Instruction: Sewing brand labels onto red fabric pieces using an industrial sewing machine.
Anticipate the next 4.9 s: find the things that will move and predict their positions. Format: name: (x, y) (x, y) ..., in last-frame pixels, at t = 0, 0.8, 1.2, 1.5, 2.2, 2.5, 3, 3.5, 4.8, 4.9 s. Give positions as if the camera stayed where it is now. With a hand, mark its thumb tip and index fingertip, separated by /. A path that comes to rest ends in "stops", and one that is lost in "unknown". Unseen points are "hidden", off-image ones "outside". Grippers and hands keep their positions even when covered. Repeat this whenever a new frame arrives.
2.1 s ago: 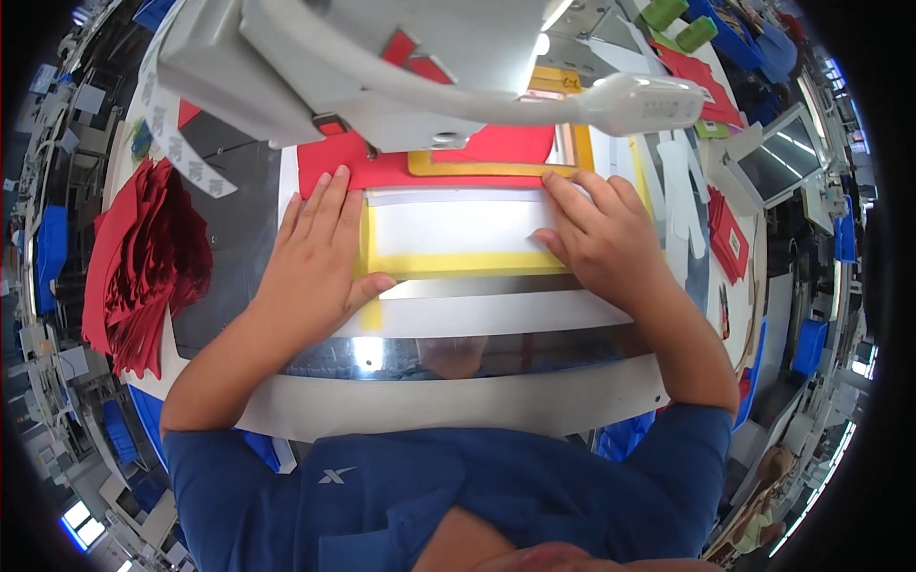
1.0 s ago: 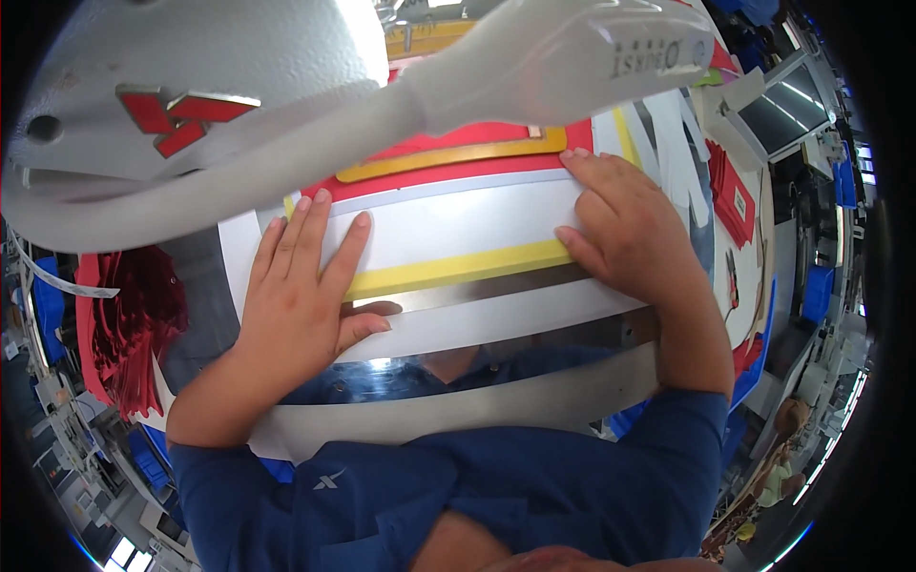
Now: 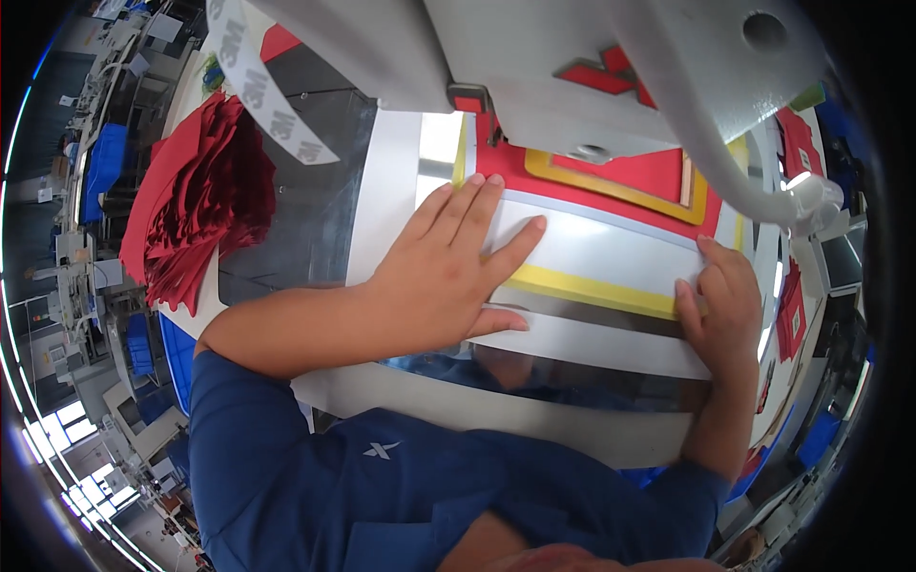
large red fabric panel: (601, 169) (614, 172) (610, 179) (609, 173) (622, 163) stops
small red pocket piece with brand label: (793, 317) (793, 317) (793, 317) (793, 317) (793, 317) (789, 314) (785, 310) (770, 258) (614, 162) (619, 164)
left hand: (517, 330)/(541, 226) (500, 288)/(490, 181) (500, 286)/(486, 183) (499, 285)/(479, 183) (530, 241)/(548, 147) (473, 221)/(472, 131) (541, 289)/(557, 217) (547, 267)/(550, 180) (524, 250)/(529, 166) (522, 251)/(528, 166)
right hand: (687, 286)/(705, 284) (675, 286)/(689, 264) (671, 287)/(688, 268) (673, 286)/(688, 264) (676, 277)/(695, 262) (788, 256)/(788, 260) (796, 319)/(800, 304) (779, 256)/(779, 236) (597, 120)/(581, 96) (601, 112)/(583, 88)

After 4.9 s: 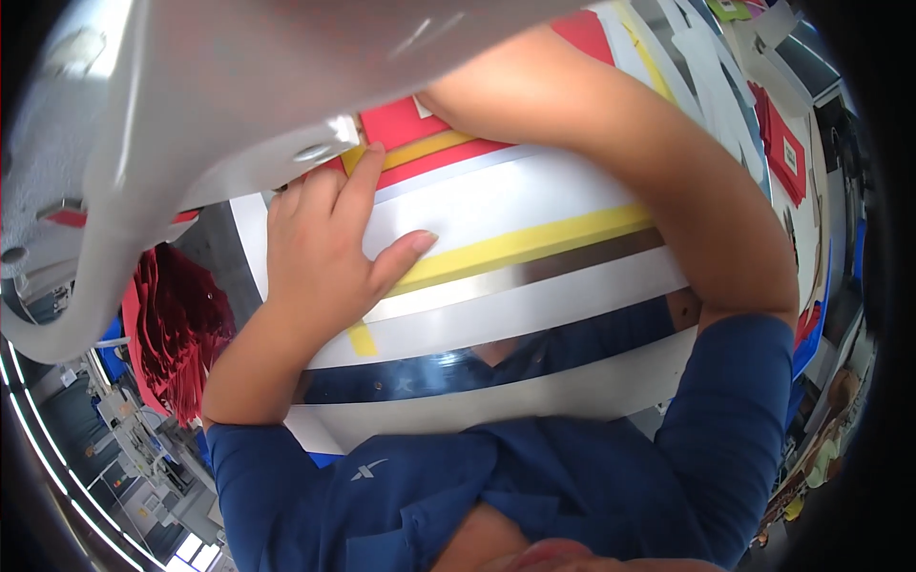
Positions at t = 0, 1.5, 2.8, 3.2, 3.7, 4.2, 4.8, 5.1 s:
small red pocket piece with brand label: (418, 112) hidden hidden hidden hidden (442, 96) (426, 102) (429, 104)
left hand: (424, 240)/(378, 156) (411, 225)/(379, 149) (420, 231)/(391, 198) (422, 229)/(395, 198) (421, 224)/(391, 149) (409, 236)/(372, 158) (417, 237)/(376, 154) (427, 238)/(374, 153)
right hand: (388, 64)/(366, 51) (417, 131)/(390, 133) (433, 143)/(420, 126) (451, 134)/(420, 128) (435, 100)/(412, 99) (397, 46)/(372, 58) (403, 71)/(365, 71) (412, 65)/(376, 69)

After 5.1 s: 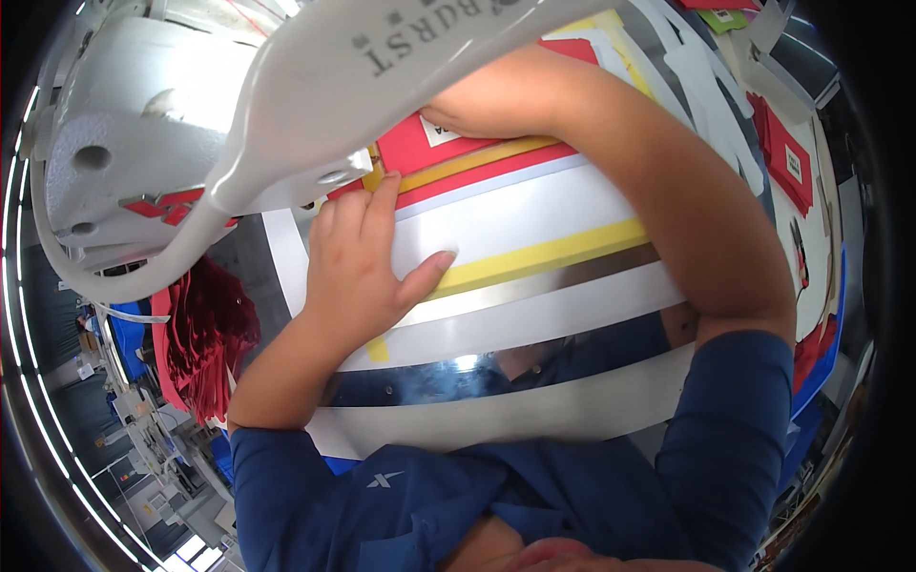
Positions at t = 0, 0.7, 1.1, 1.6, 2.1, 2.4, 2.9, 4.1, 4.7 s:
small red pocket piece with brand label: (437, 134) (438, 145) (439, 146) (439, 147) (448, 140) (447, 141) (457, 127) (455, 164) (471, 180)
left hand: (440, 256)/(393, 178) (441, 261)/(393, 179) (506, 294)/(462, 189) (539, 268)/(493, 168) (546, 274)/(505, 170) (549, 279)/(507, 172) (545, 273)/(506, 163) (545, 345)/(534, 236) (536, 359)/(540, 260)
right hand: (425, 98)/(395, 101) (427, 111)/(395, 115) (426, 119)/(400, 106) (469, 102)/(457, 93) (476, 100)/(466, 88) (476, 103)/(466, 91) (471, 96)/(457, 81) (491, 143)/(448, 137) (488, 162)/(446, 153)

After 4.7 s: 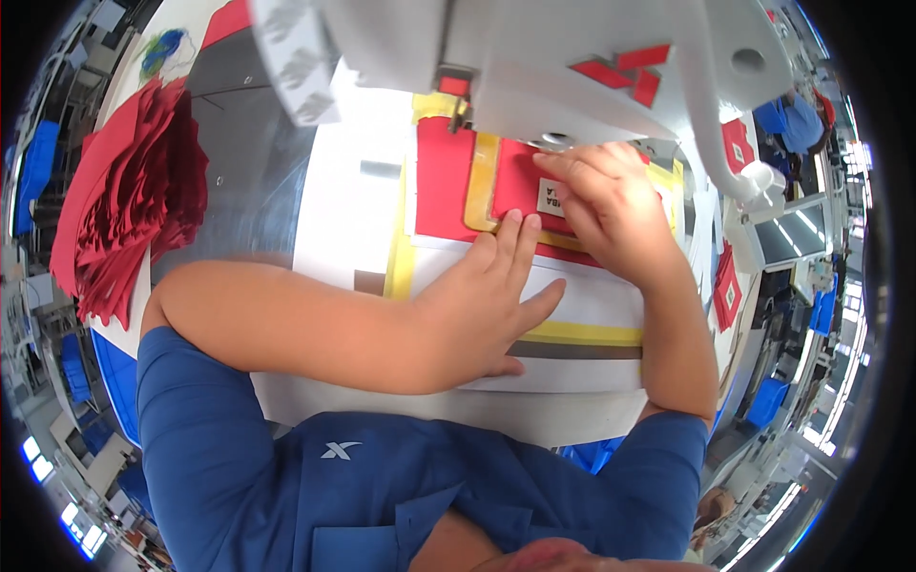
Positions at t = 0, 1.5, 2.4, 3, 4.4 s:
small red pocket piece with brand label: (548, 196) (543, 174) (554, 199) (561, 217) (571, 214)
left hand: (516, 362)/(557, 281) (528, 281)/(545, 202) (564, 232)/(591, 183) (546, 199)/(545, 187) (569, 234)/(594, 183)
right hand: (568, 191)/(544, 164) (609, 214)/(617, 193) (626, 214)/(631, 198) (601, 206)/(608, 184) (621, 171)/(618, 171)

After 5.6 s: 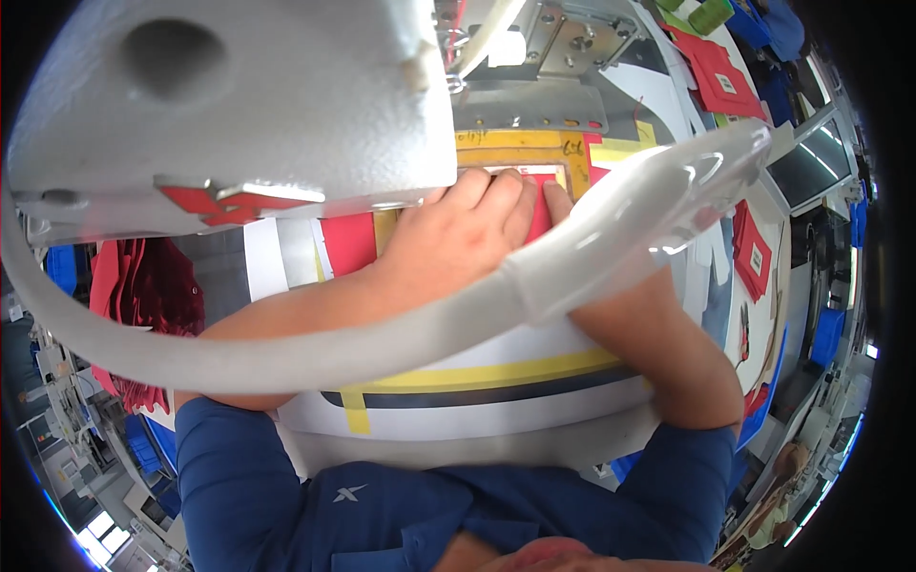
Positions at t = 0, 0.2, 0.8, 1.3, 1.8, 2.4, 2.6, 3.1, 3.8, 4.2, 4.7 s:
small red pocket piece with brand label: (532, 207) (496, 201) (492, 221) (500, 222) (493, 225) (437, 228) (419, 231) (374, 235) (384, 229) stops
left hand: (500, 260)/(516, 195) (502, 294)/(500, 216) (475, 307)/(449, 215) (477, 306)/(454, 219) (469, 303)/(451, 218) (417, 308)/(408, 226) (400, 314)/(390, 227) (365, 320)/(349, 232) (399, 254)/(405, 197) (405, 253)/(415, 186) (393, 247)/(409, 190)
right hand: (560, 248)/(564, 227) (558, 244)/(556, 223) (568, 232)/(558, 181) (571, 230)/(564, 186) (554, 228)/(545, 184) (503, 226)/(496, 181) (488, 225)/(484, 178) (449, 238)/(451, 191) (447, 313)/(439, 265) (480, 289)/(470, 270) (468, 295)/(437, 271)

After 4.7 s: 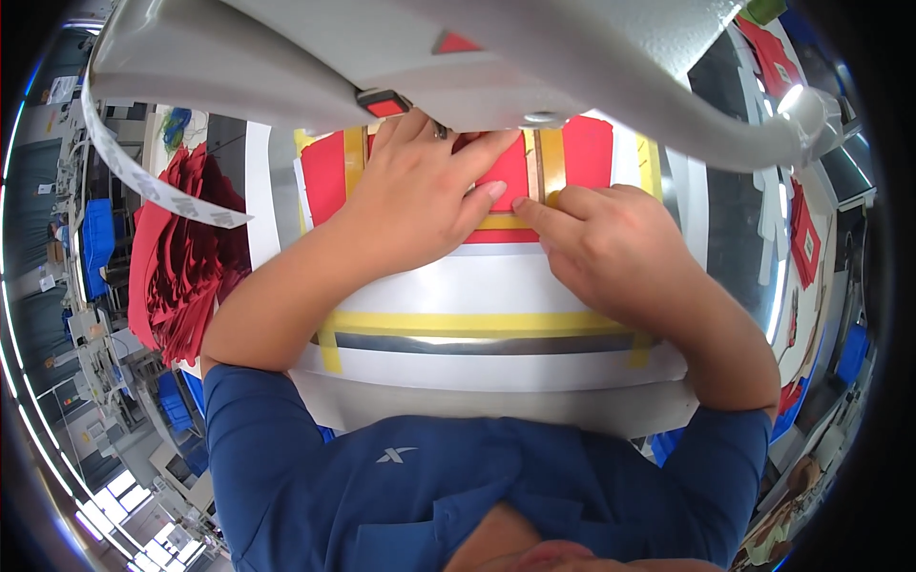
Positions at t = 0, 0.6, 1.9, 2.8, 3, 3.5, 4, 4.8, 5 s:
large red fabric panel: (494, 236) (494, 236) (494, 236) (494, 236) (494, 236) (485, 124) (560, 123) (363, 227) (362, 245)
small red pocket piece with brand label: (487, 172) (474, 174) (494, 129) (502, 129) (489, 136) (506, 107) (565, 102) (350, 269) (346, 277)
left hand: (487, 188)/(507, 131) (486, 203)/(490, 150) (429, 139)/(450, 95) (431, 126)/(458, 91) (430, 127)/(445, 97) (334, 107)/(327, 86) (398, 101)/(397, 75) (300, 332)/(286, 319) (301, 219)/(280, 212)
right hand: (563, 242)/(534, 214) (560, 240)/(538, 216) (537, 194)/(531, 178) (564, 218)/(533, 160) (564, 217)/(534, 159) (561, 301)/(549, 261) (517, 280)/(517, 270) (531, 283)/(516, 251) (530, 282)/(513, 251)

